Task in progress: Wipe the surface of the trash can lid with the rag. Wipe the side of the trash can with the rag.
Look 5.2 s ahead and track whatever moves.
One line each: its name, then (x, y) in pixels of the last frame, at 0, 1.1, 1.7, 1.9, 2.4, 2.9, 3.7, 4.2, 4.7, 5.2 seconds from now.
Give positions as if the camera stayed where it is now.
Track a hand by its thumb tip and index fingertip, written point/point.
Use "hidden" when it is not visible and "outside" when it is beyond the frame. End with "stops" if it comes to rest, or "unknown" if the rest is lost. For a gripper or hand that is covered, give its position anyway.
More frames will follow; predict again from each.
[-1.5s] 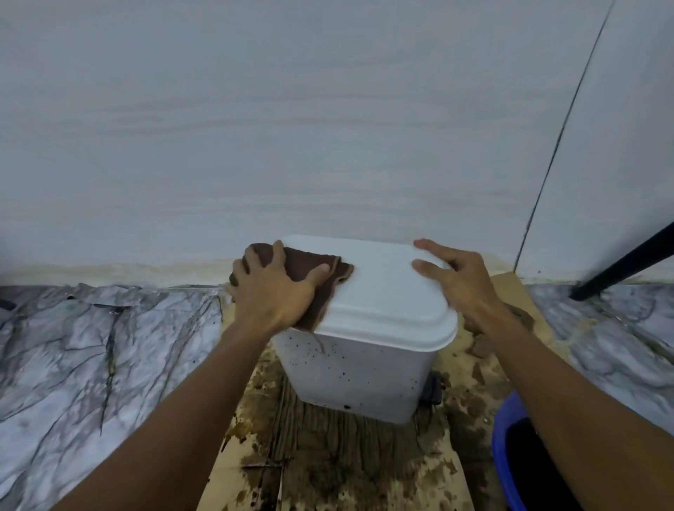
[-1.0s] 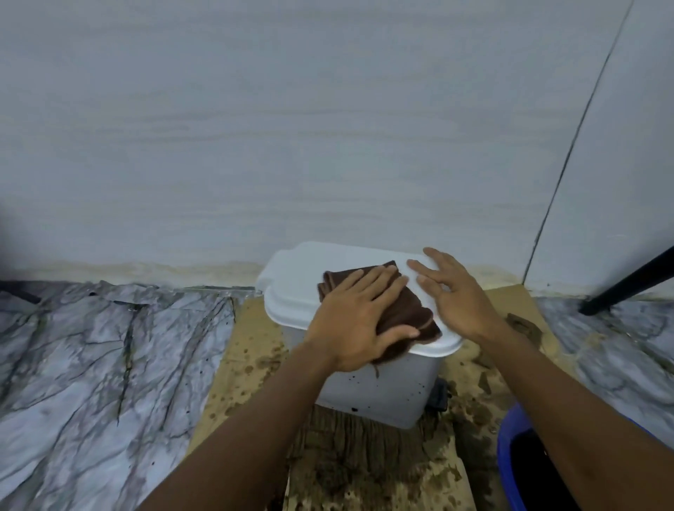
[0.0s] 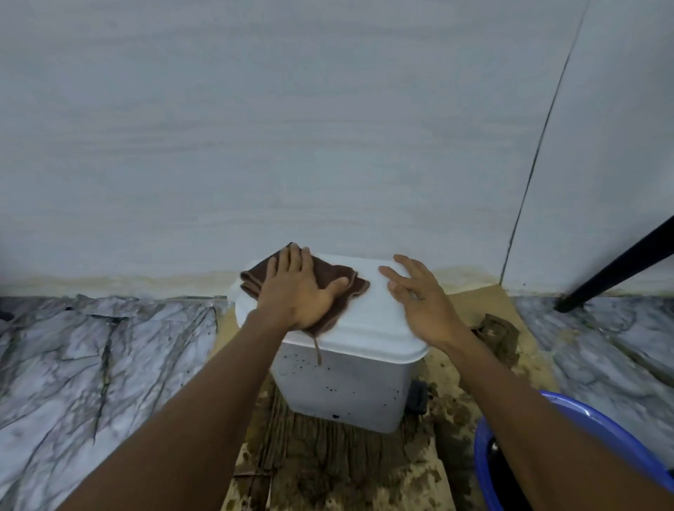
white lidded trash can: (339, 342) (345, 313) (351, 302) stops
brown rag: (307, 287) (316, 266) (371, 288) (354, 311) (371, 299) (369, 301) (385, 334) (382, 350) (380, 334) (380, 296)
left hand: (345, 274)/(304, 243) (332, 275)/(316, 240) (398, 297)/(380, 263) (374, 319)/(353, 283) (395, 307)/(381, 272) (394, 312)/(381, 274) (401, 351)/(406, 317) (404, 369)/(403, 332) (407, 350)/(398, 314) (408, 306)/(393, 269)
right hand: (390, 281)/(378, 269) (368, 268)/(376, 238) (380, 245)/(386, 226) (380, 246)/(386, 226) (390, 249)/(391, 226) stops

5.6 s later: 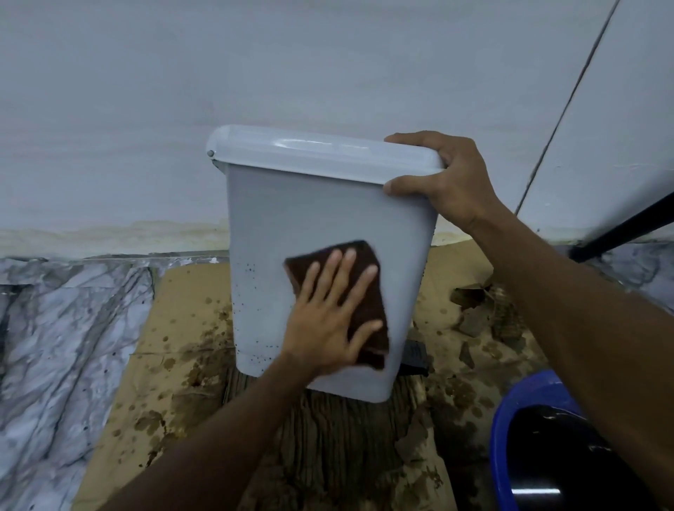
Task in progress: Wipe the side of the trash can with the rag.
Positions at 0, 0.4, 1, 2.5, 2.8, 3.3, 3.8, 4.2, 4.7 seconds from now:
brown rag: (342, 300) (298, 351) (289, 338) (275, 304) (321, 363) (353, 336) (371, 355) (330, 295) (340, 342)
left hand: (377, 313)/(368, 258) (324, 339)/(278, 312) (306, 318)/(252, 306) (295, 286)/(241, 273) (334, 338)/(279, 343) (400, 339)/(358, 300) (389, 379)/(396, 338) (370, 310)/(343, 256) (368, 373)/(368, 318)

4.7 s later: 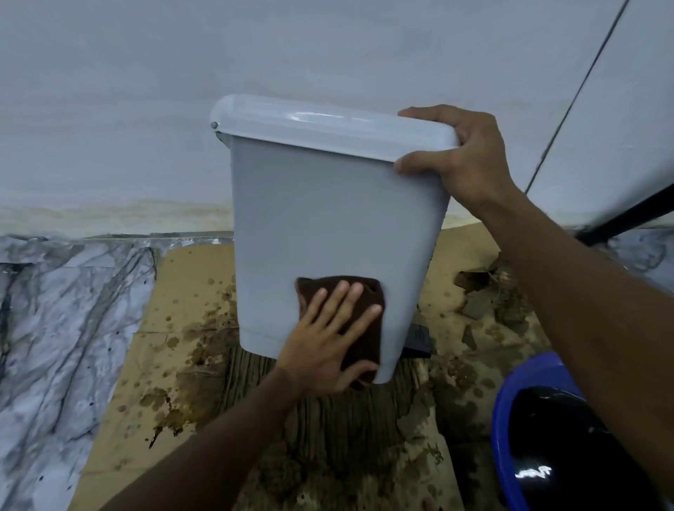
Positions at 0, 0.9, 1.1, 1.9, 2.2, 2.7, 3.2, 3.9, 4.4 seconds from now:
white lidded trash can: (332, 240) (329, 262) (322, 272) (290, 309) (297, 302) (338, 358) (334, 366) (327, 386) (314, 359)
brown rag: (345, 321) (228, 207) (180, 140) (176, 200) (176, 203) (216, 277) (308, 242) (186, 358) (242, 303)
left hand: (372, 353)/(374, 297) (169, 188)/(162, 169) (221, 110)/(234, 92) (207, 138)/(204, 161) (208, 138)/(193, 181) (294, 229)/(283, 170) (373, 207)/(348, 153) (210, 303)/(212, 215) (230, 207)/(214, 262)
right hand: (398, 160)/(403, 118) (389, 209)/(399, 139) (379, 245)/(388, 170) (338, 342)/(342, 250) (363, 316)/(365, 223) (420, 311)/(441, 223) (404, 333)/(502, 244) (438, 343)/(536, 246) (364, 310)/(434, 260)

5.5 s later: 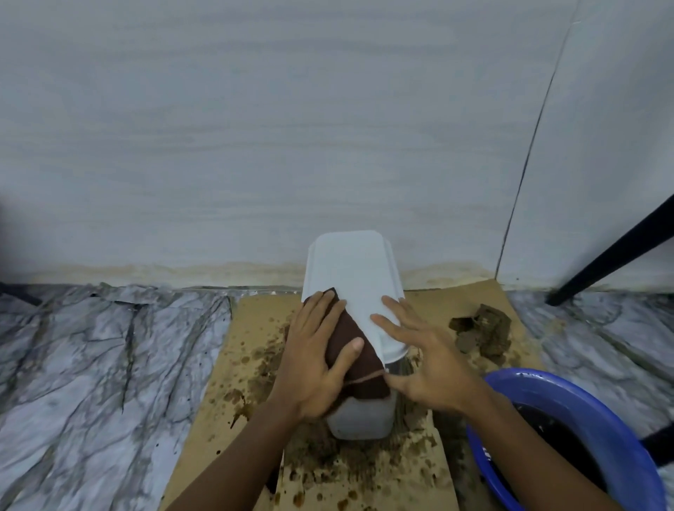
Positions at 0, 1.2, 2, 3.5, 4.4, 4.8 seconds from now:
white lidded trash can: (356, 329) (353, 285) (349, 287) (349, 280) stops
brown rag: (345, 346) (355, 289) (338, 293) (371, 336) (345, 317) (349, 339)
left hand: (356, 334)/(342, 294) (379, 300)/(368, 262) (359, 297)/(337, 262) (393, 356)/(398, 324) (363, 309)/(329, 289) (374, 351)/(359, 314)
right hand: (374, 374)/(371, 312) (358, 218)/(361, 202) (351, 220)/(356, 205) stops

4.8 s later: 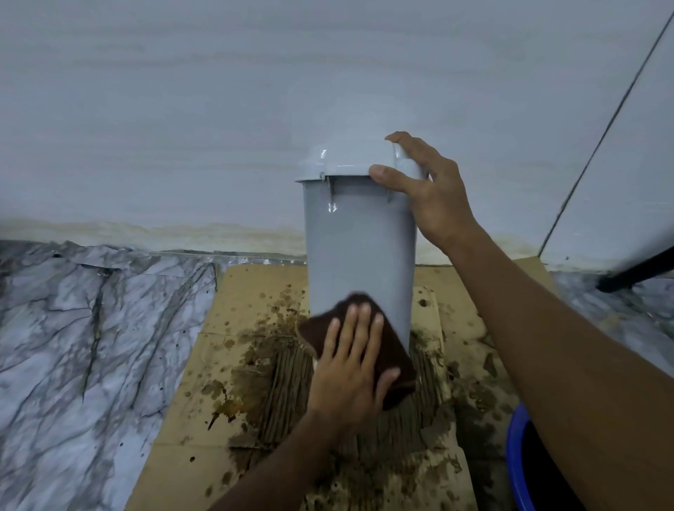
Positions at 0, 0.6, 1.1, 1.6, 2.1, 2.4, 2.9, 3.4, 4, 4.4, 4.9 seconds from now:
white lidded trash can: (360, 270) (361, 278) (361, 278) (368, 279) (364, 287) (369, 310) (369, 357) (358, 364) (368, 350) (381, 353) (375, 342)
brown rag: (358, 346) (354, 276) (360, 307) (379, 307) (355, 284) (282, 246) (357, 289) (344, 276) (332, 297) (364, 315) (323, 237)
left hand: (392, 362)/(373, 312) (380, 267)/(337, 224) (394, 318)/(374, 269) (412, 328)/(410, 276) (355, 263)/(305, 231) (266, 232)/(298, 223) (404, 275)/(382, 227) (378, 254)/(344, 212) (358, 274)/(290, 233) (393, 286)/(326, 237) (358, 218)/(322, 186)
right hand: (372, 166)/(381, 146) (370, 168)/(380, 149) (374, 177)/(386, 154) (381, 172)/(390, 151) (375, 184)/(387, 159) (387, 244)/(397, 199) (409, 381)/(428, 305) (288, 434)/(462, 313) (396, 317)/(424, 279) (431, 295)/(426, 273) (419, 334)/(490, 302)

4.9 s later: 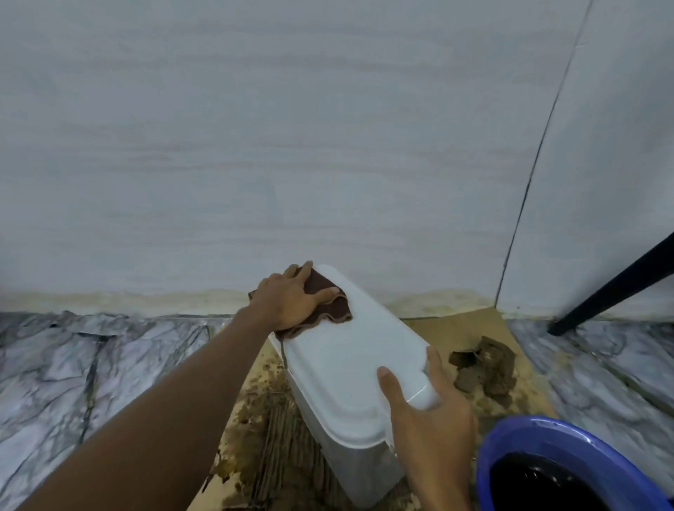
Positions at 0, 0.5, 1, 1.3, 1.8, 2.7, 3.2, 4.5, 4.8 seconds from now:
white lidded trash can: (353, 381) (354, 372) (357, 361) (357, 371) (361, 355) (354, 335) stops
brown rag: (311, 300) (303, 318) (316, 316) (315, 329) (319, 320) (358, 341) (388, 360) (349, 387) (393, 388)
left hand: (337, 286)/(309, 261) (324, 285)/(274, 285) (319, 286)/(279, 297) (313, 299)/(264, 291) (337, 315)/(321, 277) (378, 351)/(363, 311) (403, 373)/(407, 336) (366, 408)/(368, 364) (419, 413)/(415, 367)
right hand: (381, 370)/(431, 344) (415, 325)/(432, 303) (422, 297)/(448, 282) (408, 302)/(430, 279) (394, 308)/(394, 281) (384, 262)/(388, 253) (387, 260)/(393, 252) (383, 268)/(395, 253) (385, 272)/(398, 255)

